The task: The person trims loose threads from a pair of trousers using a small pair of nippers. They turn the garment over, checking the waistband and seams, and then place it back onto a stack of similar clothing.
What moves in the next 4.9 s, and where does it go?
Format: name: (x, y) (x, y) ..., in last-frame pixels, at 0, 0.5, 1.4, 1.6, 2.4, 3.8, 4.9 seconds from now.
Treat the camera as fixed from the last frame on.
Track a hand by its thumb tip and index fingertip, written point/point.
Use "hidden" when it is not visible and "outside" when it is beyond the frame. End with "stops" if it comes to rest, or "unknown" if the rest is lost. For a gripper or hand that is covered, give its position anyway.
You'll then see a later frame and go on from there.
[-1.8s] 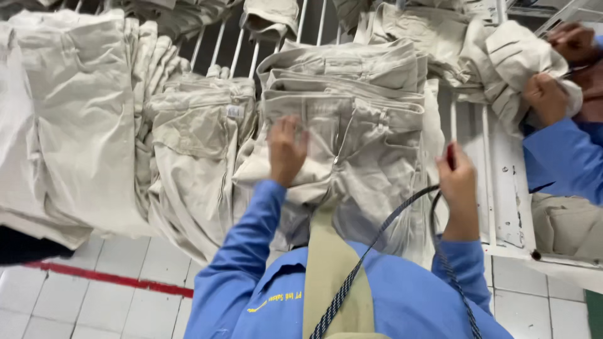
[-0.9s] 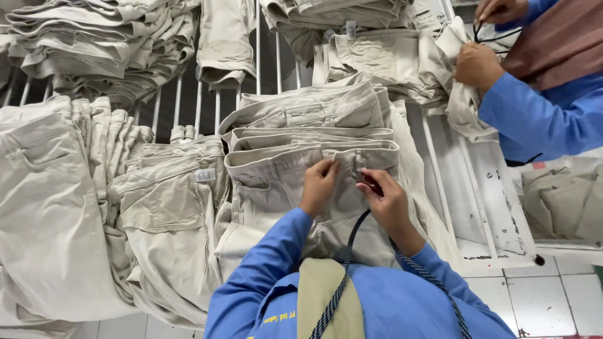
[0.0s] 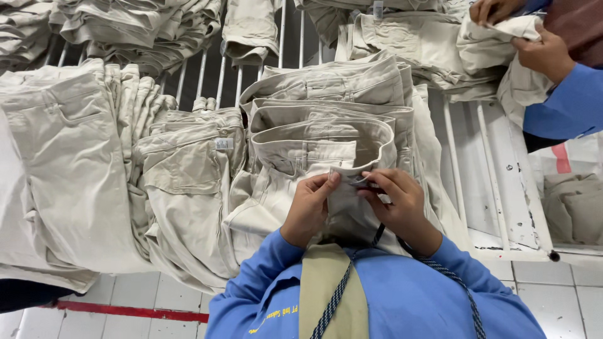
beige trousers: (322, 184) (323, 193) (325, 197) (324, 196) (323, 198) (312, 195) (315, 196)
red thread nippers: (369, 186) (395, 201) (381, 219) (374, 214) (361, 218) (356, 207) (364, 209)
left hand: (338, 172)/(345, 178) (344, 188)/(346, 189) (339, 207)/(343, 206) (344, 209)/(343, 206) (348, 223)/(345, 218) (337, 201)/(340, 199) (336, 208)/(337, 202)
right hand: (358, 188)/(364, 173) (385, 201)/(385, 186) (368, 230)/(359, 194) (363, 220)/(361, 199) (352, 223)/(358, 208) (354, 209)/(344, 192) (350, 214)/(355, 199)

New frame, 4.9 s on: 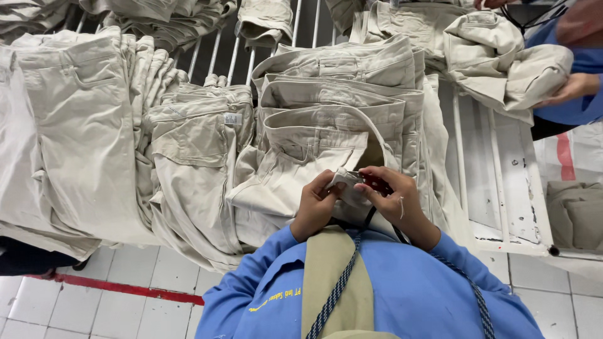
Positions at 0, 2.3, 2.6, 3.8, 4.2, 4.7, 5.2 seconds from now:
red thread nippers: (369, 181) (402, 169) (402, 166) (398, 140) (380, 166) (380, 168) (382, 177)
right hand: (355, 185)/(361, 171) (406, 172)/(402, 165) (408, 166)/(402, 159) (384, 143)/(390, 123) (362, 172)/(375, 152) (362, 174)/(375, 155) (360, 178)/(373, 160)

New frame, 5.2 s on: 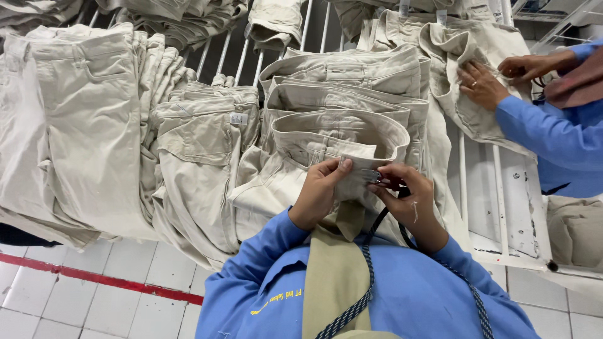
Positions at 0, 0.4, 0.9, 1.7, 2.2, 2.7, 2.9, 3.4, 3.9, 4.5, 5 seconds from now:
beige trousers: (332, 171) (325, 175) (333, 180) (349, 181) (347, 182) (350, 183) (344, 183) (343, 181) (341, 184) (335, 211) (335, 213)
red thread nippers: (388, 184) (406, 178) (442, 176) (394, 189) (377, 194) (385, 196) (422, 183) (423, 170) (499, 143) (453, 245) (424, 204)
left hand: (352, 160)/(359, 162) (359, 191)/(369, 189) (313, 157)/(318, 129) (360, 179)/(342, 183) (370, 197)/(361, 187) (366, 194)/(363, 189) (327, 181)/(316, 172) (296, 180)/(297, 166) (238, 99)/(231, 110) (254, 220)/(250, 221) (99, 11)/outside
right hand: (366, 183)/(380, 166) (388, 179)/(406, 162) (427, 176)/(444, 164) (377, 192)/(390, 175) (372, 195)/(376, 187) (378, 197)/(384, 188) (395, 179)/(412, 172) (409, 177)/(418, 173) (467, 135)/(481, 149) (435, 250)/(440, 248) (410, 202)/(414, 206)

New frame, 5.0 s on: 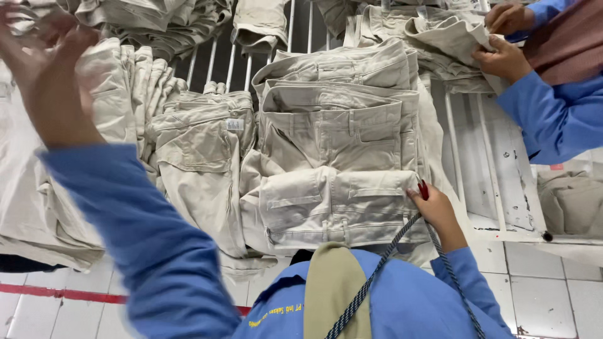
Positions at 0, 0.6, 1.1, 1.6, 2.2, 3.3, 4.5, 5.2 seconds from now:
beige trousers: (337, 207) (338, 200) (332, 202) (324, 172) (320, 179) (302, 165) (298, 179) (292, 176)
red thread nippers: (423, 190) (424, 186) (435, 175) (425, 175) (410, 200) (361, 160) (330, 204) (329, 200)
left hand: (91, 31)/outside (291, 211)/(291, 182) (275, 183)/(276, 190) (250, 164)/(237, 160) (248, 155)/(242, 147) (306, 174)/(306, 170) (311, 187)/(308, 182) (305, 179)/(298, 182)
right hand: (409, 190)/(414, 193) (412, 187)/(417, 192) (411, 172)/(428, 180) (405, 173)/(416, 184) (395, 192)/(401, 202) (348, 170)/(356, 170) (308, 194)/(311, 177) (318, 204)/(327, 183)

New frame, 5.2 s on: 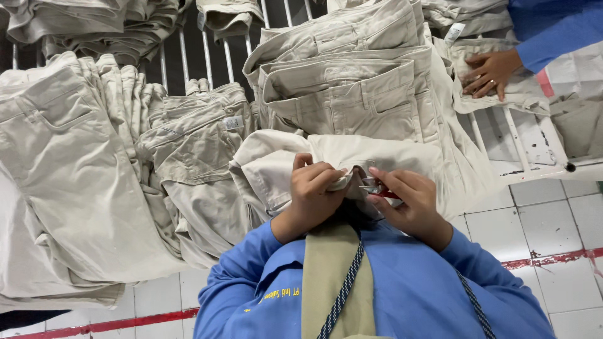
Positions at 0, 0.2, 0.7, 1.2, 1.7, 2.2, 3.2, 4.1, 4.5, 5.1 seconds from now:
beige trousers: (334, 171) (334, 172) (332, 171) (332, 170) (330, 168) (331, 165) (336, 162) (328, 160) (327, 162) (318, 173)
red thread nippers: (379, 188) (372, 190) (371, 188) (385, 193) (380, 195) (370, 181) (382, 150) (374, 172) (350, 173) (345, 149)
left hand: (349, 172)/(343, 176) (350, 171)/(346, 178) (355, 174)/(350, 181) (341, 169)/(343, 181) (343, 170)/(342, 182) (348, 163)/(338, 158) (333, 189)/(333, 189) (326, 179)/(319, 183) (313, 174)/(316, 174) (310, 173)/(317, 150)
right hand: (368, 195)/(372, 170) (362, 192)/(367, 171) (361, 190)/(365, 171) (370, 199)/(379, 180) (363, 200)/(369, 183) (354, 184)/(363, 172) (373, 147)/(382, 173) (357, 166)/(365, 169) (341, 168)/(338, 161) (340, 169)/(329, 165)

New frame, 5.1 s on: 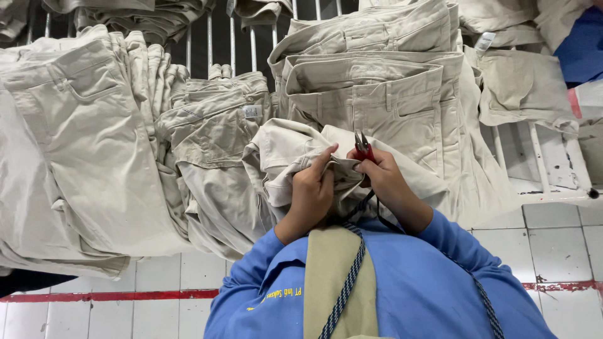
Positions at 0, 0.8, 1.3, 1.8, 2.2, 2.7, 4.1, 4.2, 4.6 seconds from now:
red thread nippers: (364, 149) (362, 162) (375, 143) (390, 129) (358, 146) (375, 174) (372, 170) (369, 169) (366, 169)
left hand: (327, 169)/(337, 146) (331, 150)/(343, 158) (316, 147)/(325, 147) (369, 188)/(368, 174) (332, 164)/(340, 175) (345, 183)/(346, 183) (339, 157)/(342, 166) (340, 161)/(343, 169) (344, 168)/(347, 171)
right hand: (357, 168)/(346, 163) (350, 174)/(356, 159) (365, 161)/(356, 155) (380, 143)/(371, 129) (353, 155)/(341, 143) (348, 174)/(351, 156) (362, 175)/(368, 157) (359, 172)/(365, 154) (354, 171)/(357, 160)

